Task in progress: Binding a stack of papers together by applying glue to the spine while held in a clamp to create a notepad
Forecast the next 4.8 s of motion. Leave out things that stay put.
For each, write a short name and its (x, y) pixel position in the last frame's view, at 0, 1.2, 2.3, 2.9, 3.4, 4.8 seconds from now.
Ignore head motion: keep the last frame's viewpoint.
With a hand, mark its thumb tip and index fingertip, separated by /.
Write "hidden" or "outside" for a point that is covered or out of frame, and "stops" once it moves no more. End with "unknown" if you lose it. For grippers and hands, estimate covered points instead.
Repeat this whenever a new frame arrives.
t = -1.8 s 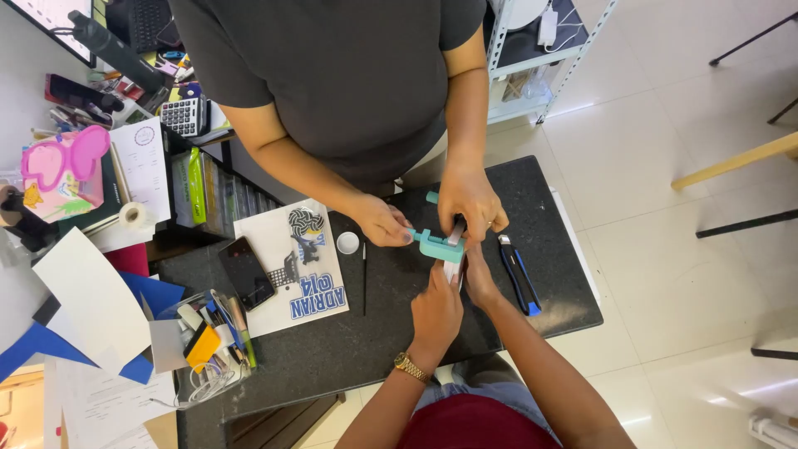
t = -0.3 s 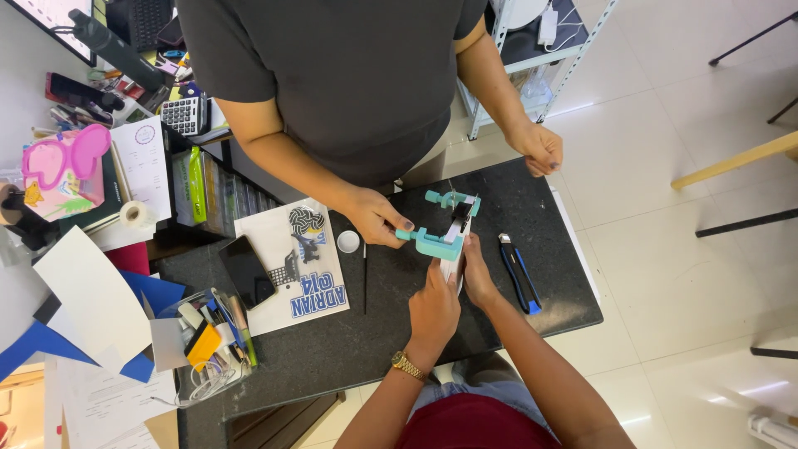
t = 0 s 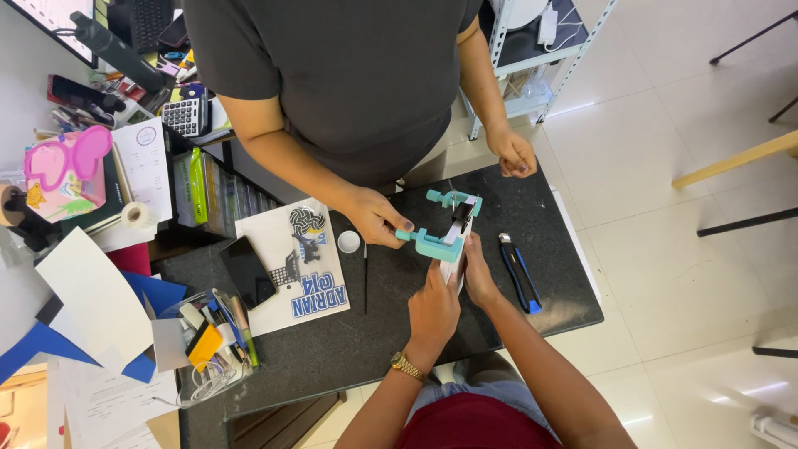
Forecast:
white paper stack with teal clamps and binder clip: (456, 247) (474, 294) (487, 303) (471, 288) (462, 284) (216, 385)
left hand: (454, 276)/(441, 259) (424, 303)/(428, 280) (425, 314)/(414, 309) (422, 310)/(418, 301) (420, 322)/(424, 308) (213, 412)/(209, 390)
right hand: (473, 237)/(458, 235) (516, 276)/(519, 267) (527, 281)/(528, 260) (503, 293)/(508, 263) (509, 303)/(511, 264) (365, 280)/(354, 282)

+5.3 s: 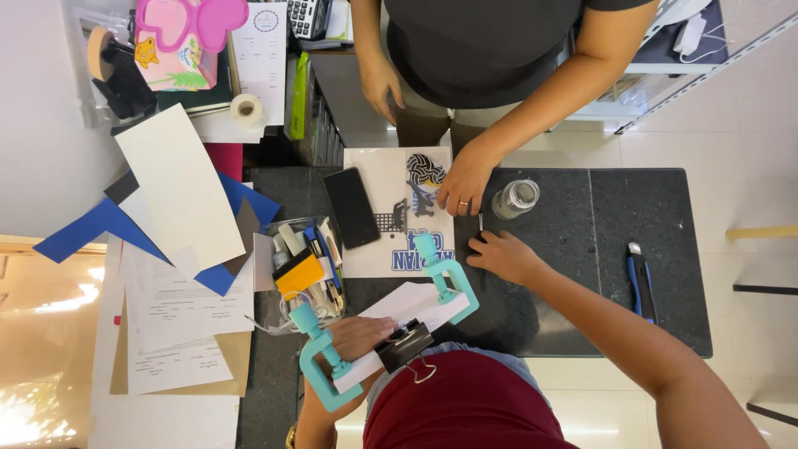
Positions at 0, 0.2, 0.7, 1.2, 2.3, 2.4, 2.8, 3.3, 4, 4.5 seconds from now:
white paper stack with teal clamps and binder clip: (397, 324) (396, 320) (415, 310) (428, 306) (430, 305) (437, 300) (452, 291) (456, 289) (473, 312) (473, 311)
thin black paintbrush: (483, 247) (488, 246) (577, 193) (571, 186) (572, 199) (572, 199) (563, 198) (564, 197) (673, 285) (639, 294)
left hand: (388, 357)/(389, 331) (389, 356)/(390, 330) (400, 351)/(407, 321) (412, 342)/(419, 318) (413, 341)/(421, 316) (423, 343)/(427, 310) (441, 319)/(447, 300) (446, 315)/(451, 294) (463, 341)/(475, 327) (451, 345)/(478, 332)
right hand: (491, 259)/(474, 261) (490, 265)/(484, 266) (554, 196)/(553, 193) (547, 195)/(543, 194) (574, 192)/(569, 210) (574, 192)/(564, 209) (564, 194)/(561, 210) (560, 206)/(561, 205) (701, 326)/(717, 319) (662, 338)/(697, 332)

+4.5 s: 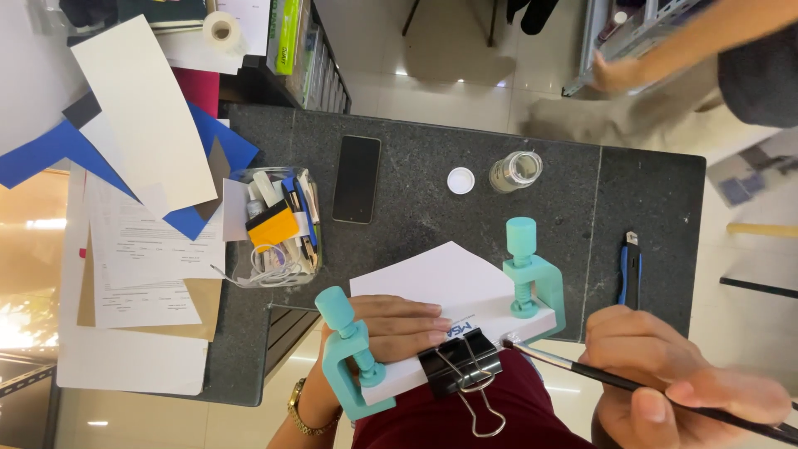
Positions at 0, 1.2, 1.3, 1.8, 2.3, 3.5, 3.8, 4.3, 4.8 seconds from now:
thin black paintbrush: (648, 390) (622, 389) (598, 392) (619, 383) (605, 390) (664, 380) (675, 378) (656, 389) (654, 388)
left hand: (411, 352)/(446, 337) (419, 339)/(441, 330) (420, 340)/(441, 330) (422, 338)/(442, 327) (425, 340)/(445, 326) (429, 339)/(447, 324) (428, 339)/(444, 326) (427, 337)/(444, 326) (422, 340)/(441, 329)
right hand: (655, 388)/(699, 389) (642, 411)/(621, 393) (611, 394)/(581, 387) (653, 394)/(599, 367) (637, 409)/(642, 407) (671, 375)/(699, 382) (696, 382)/(636, 358) (668, 387)/(659, 406) (667, 381)/(623, 370)

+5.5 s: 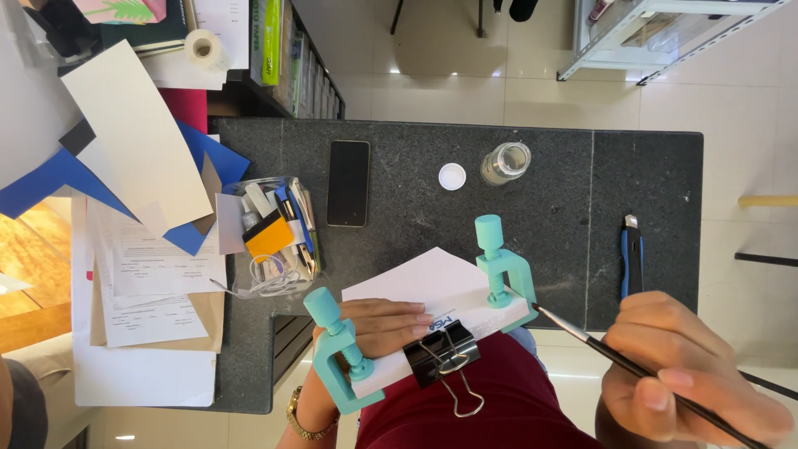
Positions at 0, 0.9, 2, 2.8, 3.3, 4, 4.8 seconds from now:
thin black paintbrush: (648, 377) (633, 380) (653, 371) (663, 368) (659, 372) (669, 368) (614, 398)
right hand: (660, 382)/(686, 371) (597, 365)/(643, 357) (641, 361)/(683, 360) (658, 355)/(696, 359) (646, 359)/(685, 361) (663, 358)/(702, 360) (605, 383)/(665, 408)

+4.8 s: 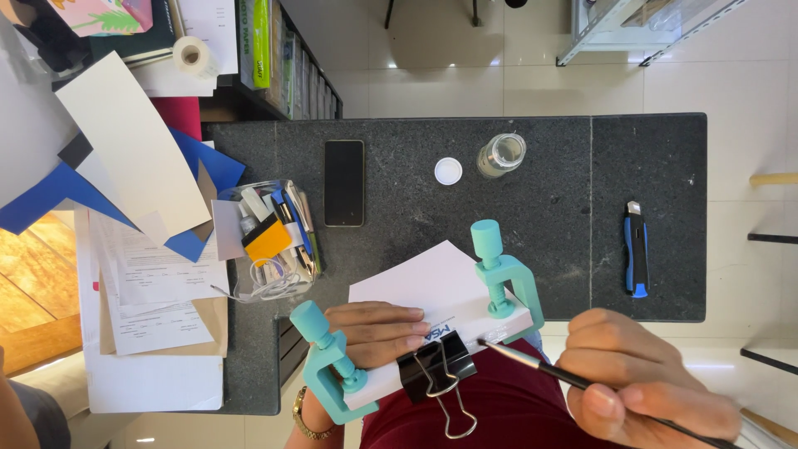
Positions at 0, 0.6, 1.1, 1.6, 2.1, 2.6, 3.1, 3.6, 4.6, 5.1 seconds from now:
white paper stack with teal clamps and binder clip: (426, 316) (428, 317) (428, 317) (426, 317) (427, 318) (431, 319) (432, 320) (432, 319) (422, 321) (403, 369)
thin black paintbrush: (605, 394) (612, 394) (611, 398) (642, 392) (627, 400) (599, 407) (667, 399) (680, 397) (715, 369) (559, 137)
left hand: (405, 352)/(422, 339) (409, 348)/(424, 338) (407, 350)/(424, 339) (406, 349)/(424, 340) (409, 353)/(424, 341) (412, 352)/(427, 343) (409, 354)/(427, 341) (406, 355)/(428, 339) (404, 351)/(418, 334) (405, 397)/(398, 377)
right hand: (595, 379)/(657, 403) (623, 383)/(620, 412) (620, 385)/(667, 418) (648, 384)/(696, 397) (625, 382)/(667, 415) (603, 394)/(656, 428) (675, 386)/(638, 401) (697, 380)/(699, 413) (762, 384)/(782, 382) (538, 143)/(543, 139)

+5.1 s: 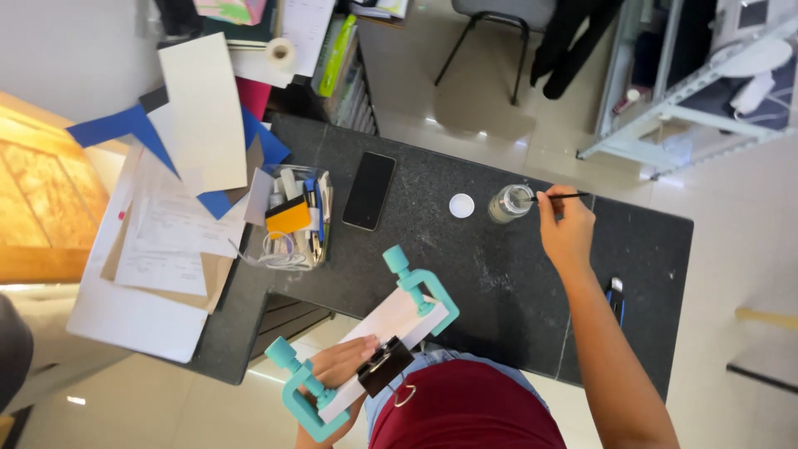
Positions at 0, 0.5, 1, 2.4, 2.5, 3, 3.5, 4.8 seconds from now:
white paper stack with teal clamps and binder clip: (379, 343) (402, 402) (433, 399) (486, 387) (483, 401) (425, 440) outside outside
thin black paintbrush: (559, 196) (559, 196) (571, 199) outside outside outside outside hidden
left hand: (374, 367)/(373, 348) (404, 424)/(394, 400) outside/(425, 399) (511, 430)/(499, 397) outside/(502, 408) outside outside outside
right hand: (540, 196)/(545, 195) (539, 198)/(542, 196) (565, 188)/(565, 199) outside outside outside outside unknown

